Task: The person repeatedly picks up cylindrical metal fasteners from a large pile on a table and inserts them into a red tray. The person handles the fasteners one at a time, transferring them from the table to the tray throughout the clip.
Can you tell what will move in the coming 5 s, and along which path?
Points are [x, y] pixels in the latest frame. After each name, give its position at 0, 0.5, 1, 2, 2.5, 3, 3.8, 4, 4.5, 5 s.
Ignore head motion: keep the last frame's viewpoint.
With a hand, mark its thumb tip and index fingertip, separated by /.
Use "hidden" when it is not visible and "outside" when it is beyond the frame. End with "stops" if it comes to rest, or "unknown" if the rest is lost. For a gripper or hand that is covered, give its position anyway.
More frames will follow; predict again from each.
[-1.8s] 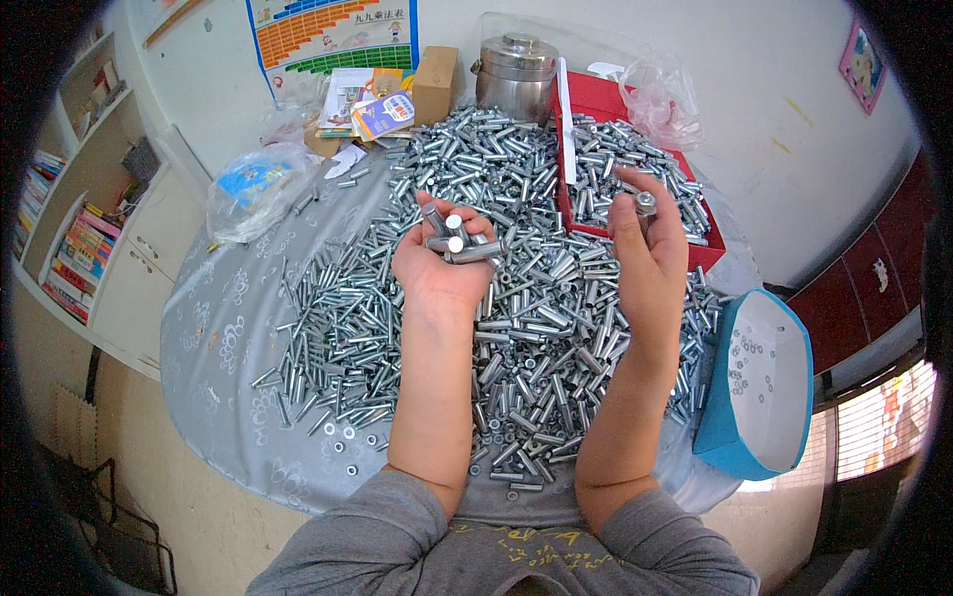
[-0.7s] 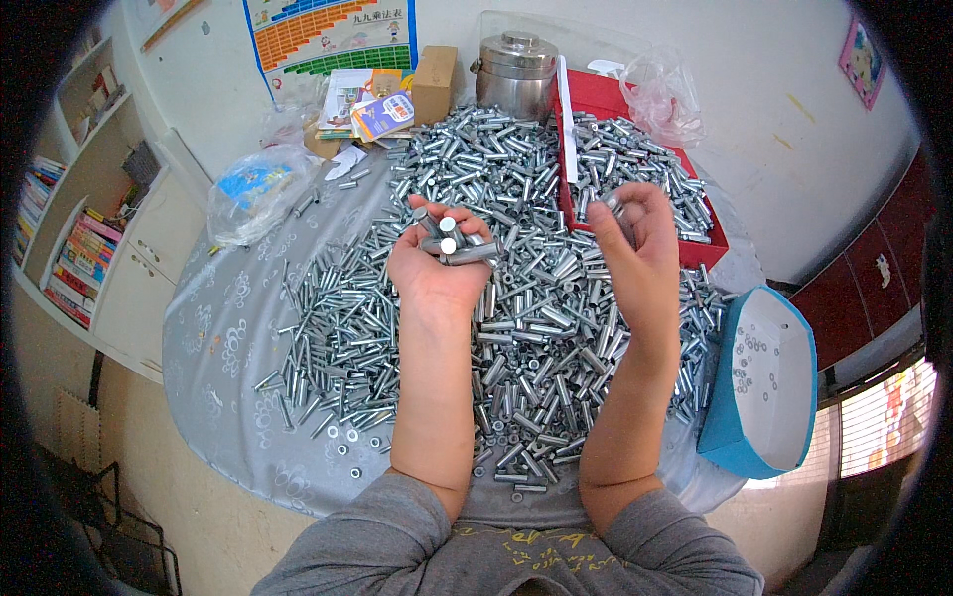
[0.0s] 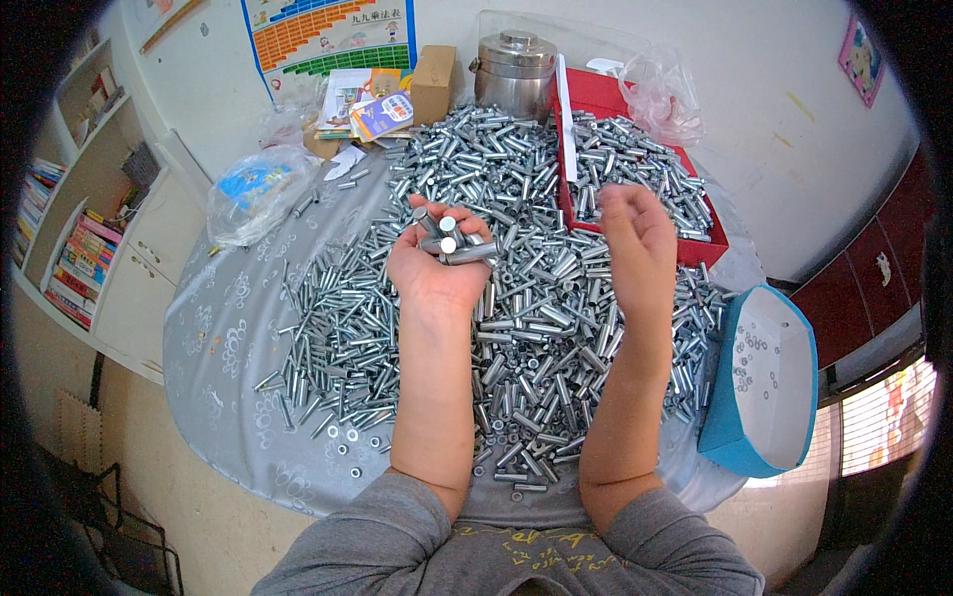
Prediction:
bunch of metal fasteners: [453, 240] [453, 241] [455, 241] [458, 240] [458, 238] [457, 240] [457, 239] [459, 239] [462, 239] [476, 243]
cylindrical metal fastener: [621, 213] [623, 212] [639, 205] [612, 212] [597, 204] [588, 211] [608, 187] [595, 176] hidden hidden
left hand: [422, 227]/[415, 195] [420, 227]/[418, 195] [424, 225]/[417, 195] [425, 224]/[419, 196] [423, 224]/[418, 195] [423, 225]/[418, 199] [425, 225]/[420, 197] [426, 226]/[420, 196] [428, 224]/[423, 196] [436, 226]/[436, 199]
right hand: [612, 188]/[602, 193] [602, 194]/[604, 196] [617, 185]/[611, 192] [594, 201]/[601, 192] [604, 217]/[584, 185] [605, 221]/[583, 186] [613, 211]/[608, 174] [604, 201]/[591, 184] [623, 194]/[623, 176] [534, 246]/[535, 220]

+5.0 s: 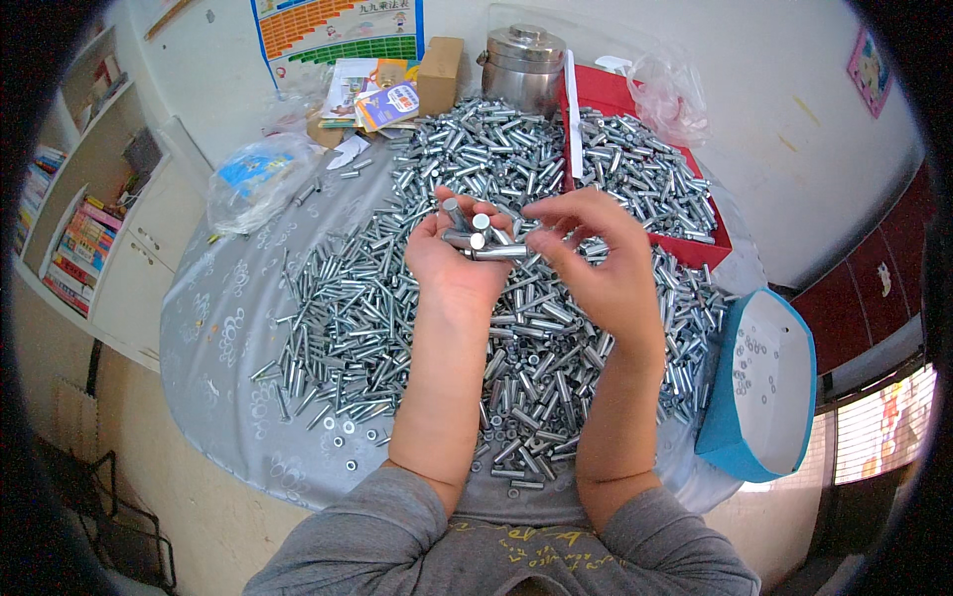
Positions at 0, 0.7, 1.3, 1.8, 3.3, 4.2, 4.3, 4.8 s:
bunch of metal fasteners: [481, 235] [458, 235] [460, 233] stops
cylindrical metal fastener: hidden [537, 228] [625, 185] [632, 183] [613, 206] [613, 212] [611, 210] [602, 204]
left hand: [441, 217]/[442, 189] [431, 220]/[428, 201] [432, 218]/[428, 203] [434, 217]/[431, 207] stops
right hand: [541, 240]/[544, 213] [564, 241]/[560, 223] [644, 185]/[610, 179] [644, 186]/[621, 170] [579, 200]/[596, 181] [591, 190]/[607, 186] [587, 191]/[599, 184] [584, 190]/[593, 183]

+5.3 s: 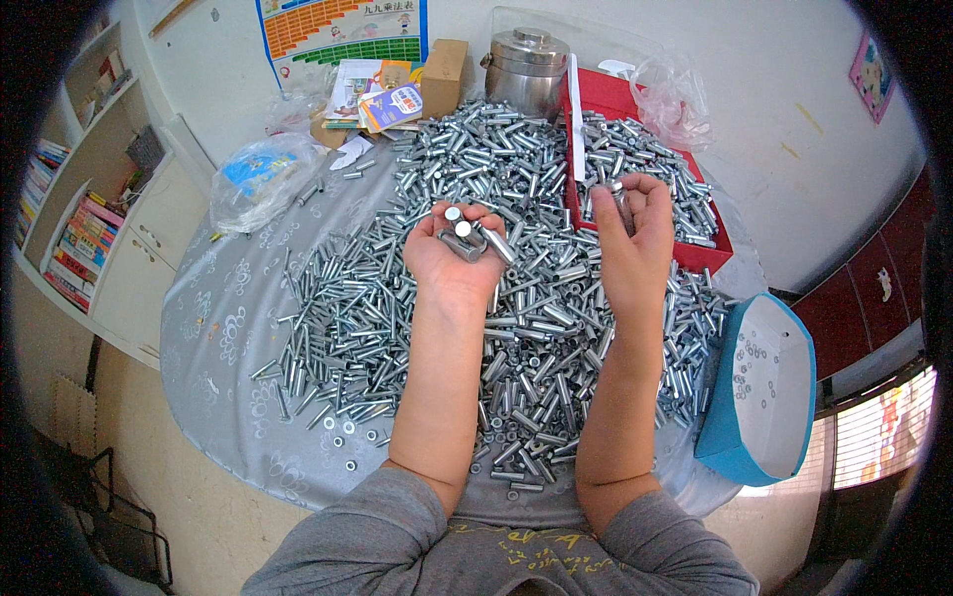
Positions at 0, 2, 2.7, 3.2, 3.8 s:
cylindrical metal fastener: [624, 209] [613, 187] [604, 200] [599, 208] [606, 210]
right hand: [597, 189]/[623, 184] [614, 181]/[590, 205] [574, 201]/[586, 184] [568, 201]/[586, 189] [580, 188]/[586, 190]

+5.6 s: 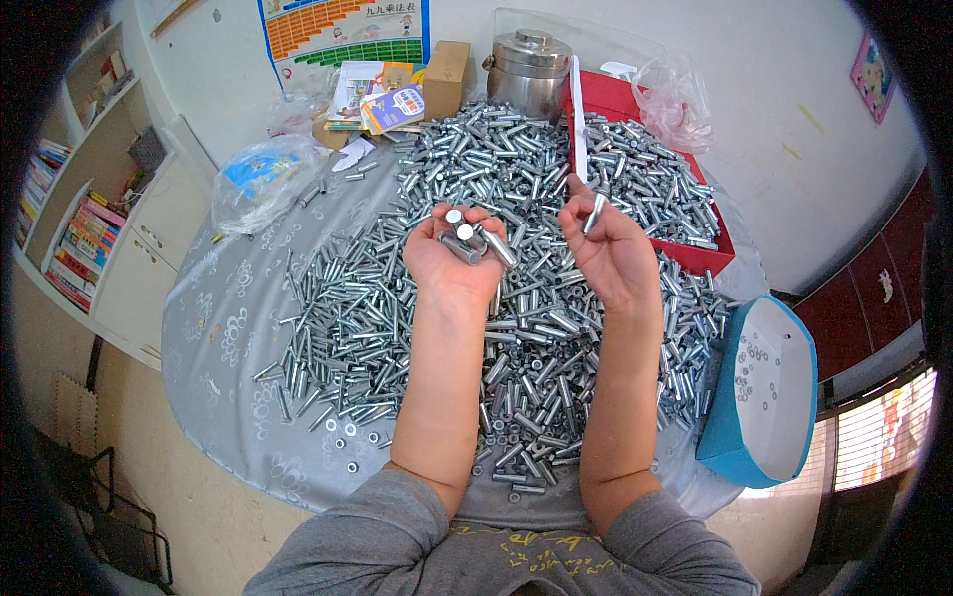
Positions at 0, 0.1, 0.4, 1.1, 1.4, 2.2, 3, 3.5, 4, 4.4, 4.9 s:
cylindrical metal fastener: [594, 213] [604, 212] [583, 188] [572, 201] [567, 191] [565, 193] [591, 192] [588, 187] [580, 192] [590, 197] [535, 225]
right hand: [591, 222]/[574, 187] [594, 214]/[577, 182] [595, 188]/[556, 182] [576, 216]/[544, 188] [583, 203]/[545, 188] [584, 209]/[543, 188] [586, 213]/[552, 181] [589, 207]/[574, 204] [586, 203]/[577, 221] [580, 206]/[556, 224] [547, 240]/[550, 261]

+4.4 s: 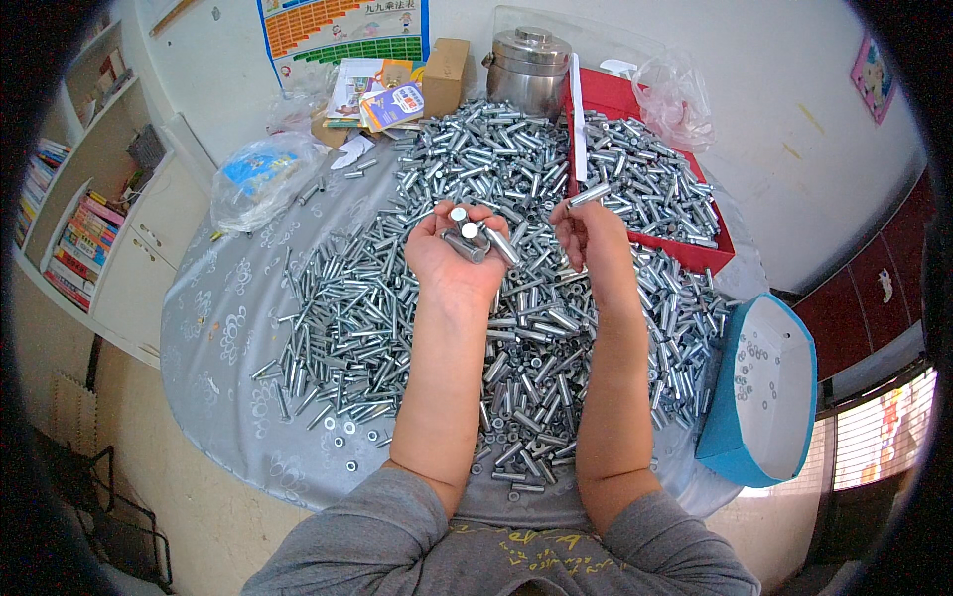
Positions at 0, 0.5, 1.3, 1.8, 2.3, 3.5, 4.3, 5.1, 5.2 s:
cylindrical metal fastener: [590, 195] [534, 223] [580, 195] hidden hidden hidden hidden hidden hidden
cylindrical metal fastener: hidden hidden hidden hidden [494, 240] [606, 191] [570, 201] [612, 201] [613, 207]
right hand: [579, 204]/[555, 222] [547, 238]/[549, 259] [580, 212]/[570, 223] [585, 202]/[598, 172] [499, 251]/[495, 224] [609, 192]/[580, 176] [588, 191]/[549, 168] [603, 181]/[608, 168] [593, 187]/[597, 174]

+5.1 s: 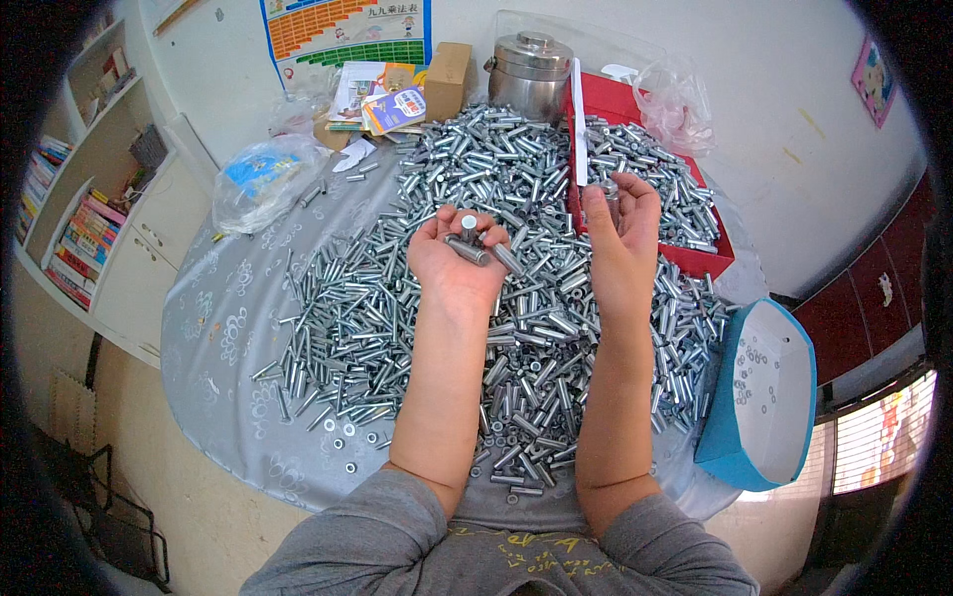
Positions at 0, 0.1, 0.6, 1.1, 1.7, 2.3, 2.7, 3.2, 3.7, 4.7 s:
cylindrical metal fastener: [612, 206] [613, 211] [597, 209] [598, 209] [600, 210] [612, 205] [601, 205] [588, 205] [582, 206] [571, 209]
right hand: [603, 186]/[608, 173] [593, 192]/[597, 179] [576, 193]/[597, 188] [573, 194]/[587, 187] [569, 197]/[590, 193] [588, 188]/[601, 188] [585, 190]/[564, 200] [562, 200]/[570, 190] [568, 197]/[579, 198] [581, 234]/[558, 186]

